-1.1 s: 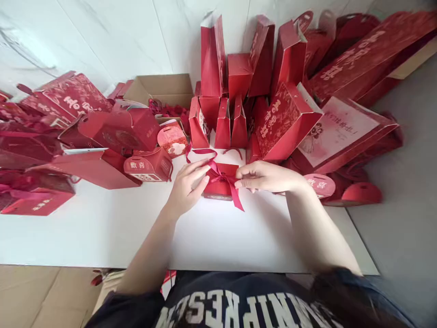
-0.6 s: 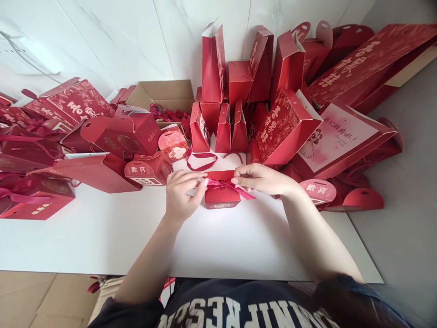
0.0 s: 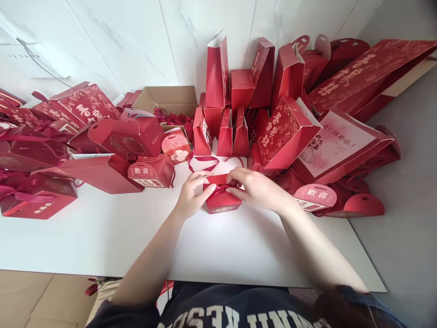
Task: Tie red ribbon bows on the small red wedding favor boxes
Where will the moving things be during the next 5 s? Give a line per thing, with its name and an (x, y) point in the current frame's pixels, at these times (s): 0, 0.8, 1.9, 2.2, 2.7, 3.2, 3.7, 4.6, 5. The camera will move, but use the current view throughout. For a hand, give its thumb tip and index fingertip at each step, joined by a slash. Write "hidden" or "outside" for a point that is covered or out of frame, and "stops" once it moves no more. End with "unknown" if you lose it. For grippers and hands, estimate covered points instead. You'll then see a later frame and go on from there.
small red favor box with ribbon bow: (223, 194) (225, 194) (226, 194) (226, 196) (227, 199) stops
left hand: (214, 185)/(211, 191) (217, 185)/(211, 199) (220, 187)/(208, 201) (220, 187)/(213, 201) (221, 187)/(209, 201) (224, 191)/(212, 200) (224, 201)/(215, 194) (217, 202)/(211, 209) (216, 202)/(210, 208)
right hand: (230, 188)/(232, 188) (237, 189)/(248, 193) (229, 187)/(245, 195) (231, 190)/(249, 196) (239, 202)/(254, 204) (243, 190)/(244, 189) (234, 188)/(237, 190) (236, 199)/(249, 204) (234, 194)/(247, 199)

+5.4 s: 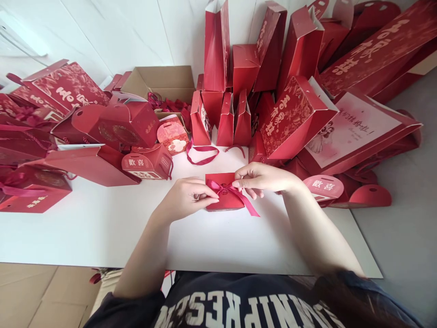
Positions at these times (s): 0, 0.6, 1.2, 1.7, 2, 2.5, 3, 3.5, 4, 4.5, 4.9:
small red favor box with ribbon bow: (224, 192) (225, 193) (222, 185) stops
left hand: (217, 198)/(218, 200) (219, 204)/(209, 221) (207, 190)/(207, 202) (215, 182)/(223, 175) (211, 181)/(218, 175) (209, 190)/(203, 205) (207, 186)/(208, 194) (207, 186)/(200, 196) (210, 181)/(208, 194) (209, 186)/(203, 198) (207, 187)/(204, 197)
right hand: (233, 189)/(244, 192) (236, 191)/(238, 194) (238, 184)/(245, 193) (235, 181)/(246, 189) (236, 181)/(244, 189) (234, 175)/(240, 181) (233, 179)/(247, 185) (234, 180)/(247, 182) (232, 181)/(244, 186) (231, 180)/(242, 184) (233, 176)/(246, 180)

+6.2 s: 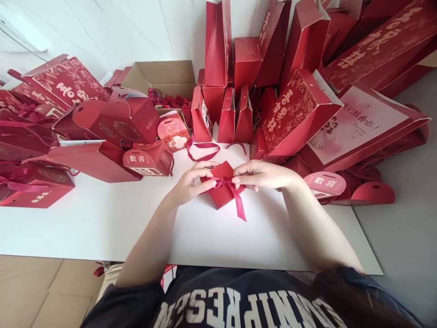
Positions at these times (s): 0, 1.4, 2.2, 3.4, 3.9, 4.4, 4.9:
left hand: (216, 183)/(214, 186) (213, 175)/(203, 192) (219, 179)/(212, 187) (219, 184)/(217, 185) (218, 184)/(209, 188) (219, 179)/(219, 182) (222, 185)/(223, 182)
right hand: (233, 183)/(239, 190) (234, 178)/(244, 186) (233, 179)/(244, 187) (225, 188)/(221, 185) (227, 187)/(223, 188) (233, 178)/(228, 173) (239, 188)/(239, 188)

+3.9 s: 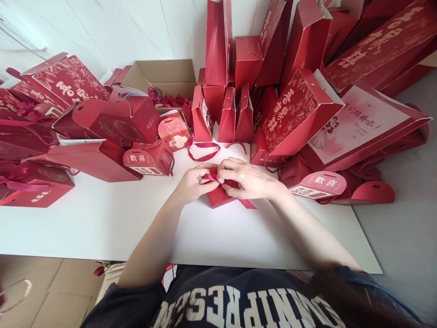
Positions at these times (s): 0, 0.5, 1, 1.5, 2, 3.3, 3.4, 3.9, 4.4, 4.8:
left hand: (219, 184)/(210, 187) (220, 178)/(220, 182) (223, 184)/(223, 181) (223, 187)/(224, 185) (216, 175)/(206, 184) (212, 189)/(207, 200) (211, 190)/(208, 200) (213, 186)/(207, 200) (213, 177)/(206, 173) (221, 179)/(220, 158)
right hand: (227, 187)/(223, 187) (233, 177)/(228, 173) (240, 187)/(239, 187) (230, 168)/(246, 177) (233, 167)/(246, 177) (231, 175)/(244, 181) (230, 175)/(244, 180) (232, 175)/(236, 184) (230, 177)/(239, 180) (233, 177)/(223, 168)

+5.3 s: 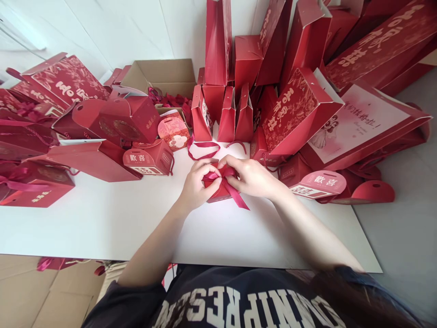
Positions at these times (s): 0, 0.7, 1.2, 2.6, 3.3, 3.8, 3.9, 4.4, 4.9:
left hand: (219, 178)/(220, 177) (208, 169)/(203, 163) (209, 176)/(201, 187) (211, 179)/(209, 184) (213, 181)/(208, 187) (212, 192)/(202, 205) (204, 170)/(201, 182) (212, 172)/(211, 174) (212, 175)/(203, 183)
right hand: (232, 177)/(221, 170) (237, 176)/(226, 165) (227, 174)/(237, 179) (231, 172)/(241, 176) (231, 163)/(247, 171) (235, 160)/(234, 156) (237, 158)/(239, 158) (230, 177)/(234, 175) (235, 177)/(239, 179)

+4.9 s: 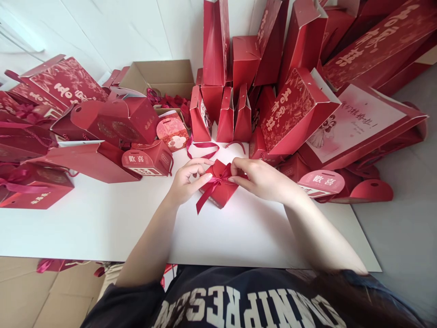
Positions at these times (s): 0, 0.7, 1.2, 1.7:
right hand: (234, 177)/(238, 179) (234, 180)/(235, 183) (234, 182)/(228, 180) (229, 178)/(235, 184)

